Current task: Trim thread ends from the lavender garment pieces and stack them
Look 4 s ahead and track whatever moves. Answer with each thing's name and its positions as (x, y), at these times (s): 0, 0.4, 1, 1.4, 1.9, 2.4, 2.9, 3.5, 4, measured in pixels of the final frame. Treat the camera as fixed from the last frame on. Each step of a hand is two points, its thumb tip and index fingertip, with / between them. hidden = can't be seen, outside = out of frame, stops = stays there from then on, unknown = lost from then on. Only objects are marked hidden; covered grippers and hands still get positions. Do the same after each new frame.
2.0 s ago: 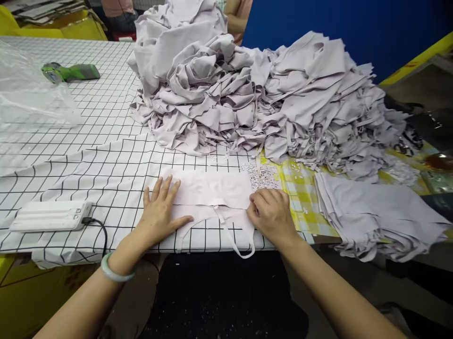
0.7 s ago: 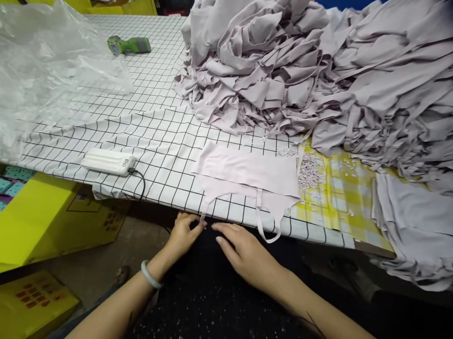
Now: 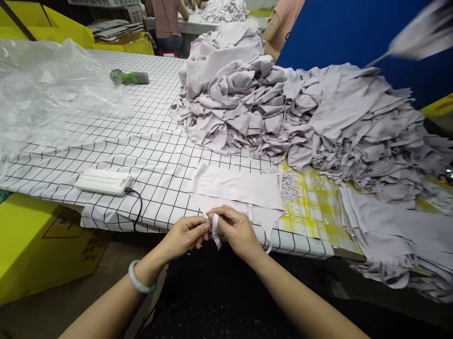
lavender camisole with straps: (237, 193) (230, 186) (234, 185) (234, 186) (238, 187) (236, 186) (237, 187) (235, 189) (234, 190)
left hand: (213, 225)/(212, 236) (214, 215)/(214, 226) (214, 193)/(214, 197) (214, 211)/(212, 213) (210, 189)/(213, 192) (210, 187)/(211, 192) (211, 187)/(211, 191) (208, 201)/(218, 192) (205, 241)/(204, 244)
right hand: (211, 213)/(208, 215) (231, 166)/(227, 173) (214, 198)/(209, 186) (215, 210)/(212, 215) (216, 194)/(214, 199) (218, 184)/(217, 191) (214, 186)/(213, 193) (260, 232)/(247, 216) (231, 206)/(229, 187)

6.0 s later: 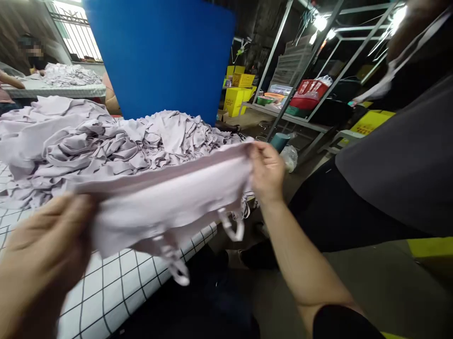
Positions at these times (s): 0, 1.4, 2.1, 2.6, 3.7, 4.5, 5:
lavender camisole with straps: (173, 202) (236, 190) stops
lavender camisole with straps: hidden hidden (86, 211) (94, 279) outside (89, 289) (103, 282)
right hand: (247, 148)/(243, 148) (241, 177)/(238, 166) (70, 259)/(76, 260) (112, 250)/(101, 240) (68, 284)/(81, 263) (127, 267)/(126, 253) (151, 252)/(146, 248)

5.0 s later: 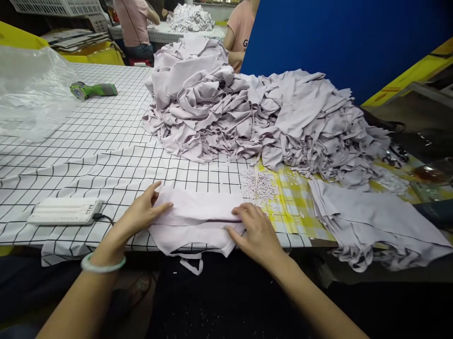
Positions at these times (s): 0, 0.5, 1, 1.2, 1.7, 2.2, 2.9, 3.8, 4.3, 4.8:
lavender camisole with straps: (197, 219) (199, 212) (199, 211) (199, 212) (204, 215) (202, 208) (207, 208) (205, 210) (201, 210) (197, 211)
left hand: (167, 203)/(161, 183) (172, 215)/(163, 192) (164, 210)/(164, 201) (161, 209)/(163, 204) (168, 194)/(159, 194) (181, 200)/(187, 194) (180, 225)/(167, 196) (166, 207)/(166, 209) (162, 206)/(166, 190) (214, 231)/(228, 230)
right hand: (238, 221)/(234, 215) (239, 215)/(235, 215) (247, 208)/(244, 213) (246, 212)/(244, 214) (256, 216)/(253, 216) (239, 222)/(227, 215) (254, 215)/(242, 210) (242, 219)/(239, 210) (235, 225)/(234, 203) (237, 254)/(230, 261)

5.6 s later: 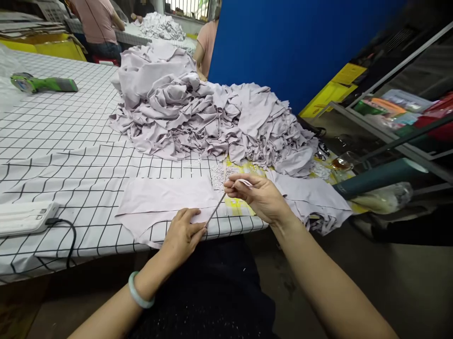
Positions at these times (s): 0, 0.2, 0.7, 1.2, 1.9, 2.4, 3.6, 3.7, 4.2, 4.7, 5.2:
lavender camisole with straps: (170, 204) (169, 202) (167, 200) (168, 201) (166, 198) (167, 198) (171, 200) (170, 200) (180, 198) (184, 196) (174, 205)
left hand: (204, 226)/(208, 225) (203, 227)/(208, 227) (195, 226)/(193, 227) (192, 228)/(188, 234) (188, 201)/(191, 204) (189, 200)/(191, 203) (184, 204)/(194, 202) (187, 201)/(196, 197) (198, 219)/(201, 188) (178, 191)/(175, 176) (130, 202)/(134, 191)
right hand: (236, 181)/(230, 176) (225, 162)/(221, 163) (197, 228)/(192, 214) (196, 231)/(195, 235) (195, 199)/(198, 206) (194, 198)/(197, 205) (210, 252)/(210, 260) (206, 253)/(207, 259) unknown

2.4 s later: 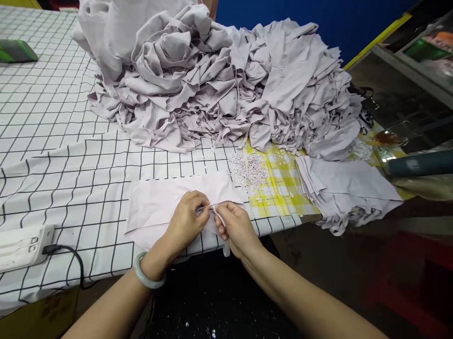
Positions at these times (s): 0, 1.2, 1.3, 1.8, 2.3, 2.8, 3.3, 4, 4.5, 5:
lavender camisole with straps: (180, 207) (186, 209) (185, 209) (196, 206) (202, 205) (190, 214) (189, 226) (180, 226) (173, 221) (173, 222)
left hand: (207, 207)/(211, 211) (203, 214)/(215, 209) (206, 209)/(216, 202) (220, 228)/(220, 189) (194, 200)/(188, 179) (136, 219)/(140, 205) (150, 267)/(154, 261) (154, 265)/(152, 267) (154, 261)/(157, 264) (143, 245)/(149, 239)
right hand: (215, 207)/(219, 214) (239, 265)/(239, 273) (230, 259)/(233, 265) unknown

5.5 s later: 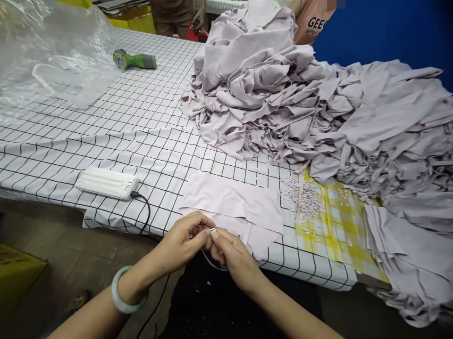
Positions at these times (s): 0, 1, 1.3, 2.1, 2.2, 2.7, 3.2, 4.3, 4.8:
left hand: (211, 232)/(213, 232) (212, 202)/(213, 208) (213, 202)/(214, 208) stops
right hand: (210, 229)/(213, 251) (217, 204)/(215, 210) (218, 207)/(216, 212) stops

